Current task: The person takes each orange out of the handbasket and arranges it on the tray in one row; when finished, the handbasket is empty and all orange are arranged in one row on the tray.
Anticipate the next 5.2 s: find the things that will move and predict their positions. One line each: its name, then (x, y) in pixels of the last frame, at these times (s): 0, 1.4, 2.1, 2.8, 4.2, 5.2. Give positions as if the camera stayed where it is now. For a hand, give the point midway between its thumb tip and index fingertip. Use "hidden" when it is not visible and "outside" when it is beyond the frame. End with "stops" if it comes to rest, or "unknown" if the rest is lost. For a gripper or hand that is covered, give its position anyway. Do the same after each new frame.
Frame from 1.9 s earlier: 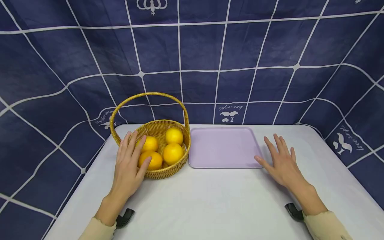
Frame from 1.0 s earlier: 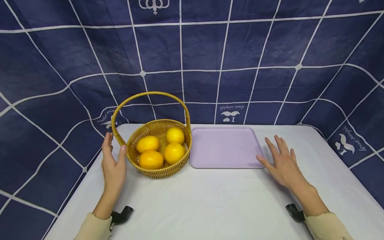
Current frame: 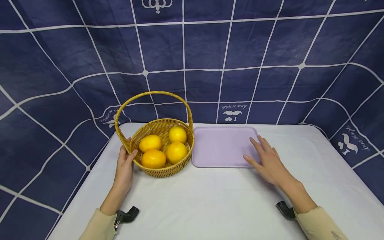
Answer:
yellow-orange orange: (177, 153) (177, 153) (175, 153) (176, 145) (204, 136) (200, 131)
right hand: (247, 149) (174, 143) (170, 152) (171, 144) (201, 131) (202, 128)

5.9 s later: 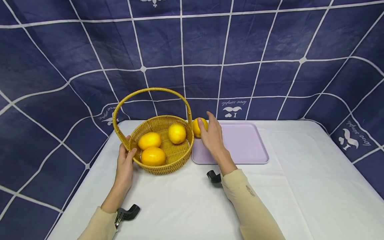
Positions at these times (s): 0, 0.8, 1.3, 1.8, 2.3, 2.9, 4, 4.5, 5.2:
darker orange: (153, 157) (153, 157) (153, 157) (153, 157) (152, 157) (155, 151) (194, 129) (211, 124) (216, 128)
right hand: (201, 115) (188, 109) (172, 122) (151, 142) (145, 157) (150, 150) (190, 126) (210, 120) (217, 125)

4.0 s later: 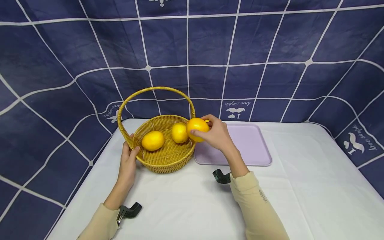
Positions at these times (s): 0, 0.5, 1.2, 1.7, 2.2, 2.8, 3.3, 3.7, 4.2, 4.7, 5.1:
darker orange: (197, 129) (214, 124) (220, 129) stops
yellow-orange orange: (152, 141) (152, 141) (152, 141) (152, 141) (152, 141) (152, 141) (152, 141) (152, 141) (152, 141) (150, 141) (147, 146)
right hand: (194, 125) (213, 120) (221, 126) (221, 121) (215, 117) (203, 116) (187, 125) (177, 132) (148, 136) (144, 141) (142, 147)

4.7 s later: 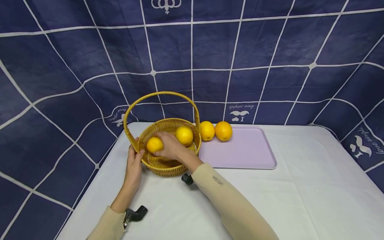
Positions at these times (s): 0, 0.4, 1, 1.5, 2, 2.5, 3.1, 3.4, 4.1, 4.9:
yellow-orange orange: (155, 145) (152, 150) (156, 151) (172, 146) (201, 135) (226, 124) (242, 127) (242, 132) stops
right hand: (149, 144) (147, 150) (150, 151) (165, 146) (195, 133) (222, 121) (242, 123) (242, 128) (245, 120) (220, 124)

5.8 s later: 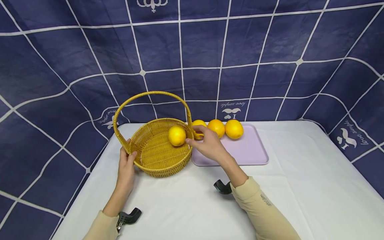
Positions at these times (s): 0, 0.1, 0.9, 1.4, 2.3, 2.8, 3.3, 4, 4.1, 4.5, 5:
yellow-orange orange: (177, 135) (177, 135) (175, 134) (172, 136) (170, 135) (179, 133) (200, 132) (247, 122) (250, 122) (253, 127) (251, 129)
right hand: (187, 134) (183, 135) (166, 132) (162, 135) (164, 132) (174, 130) (196, 128) (246, 116) (250, 117) (253, 122) (252, 124)

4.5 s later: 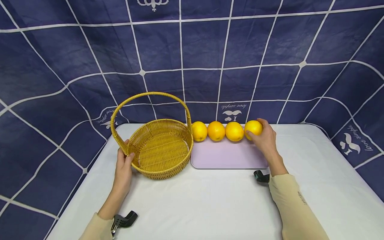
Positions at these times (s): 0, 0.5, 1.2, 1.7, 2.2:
right hand: (253, 125) (252, 126) (253, 124) (262, 135) (270, 146)

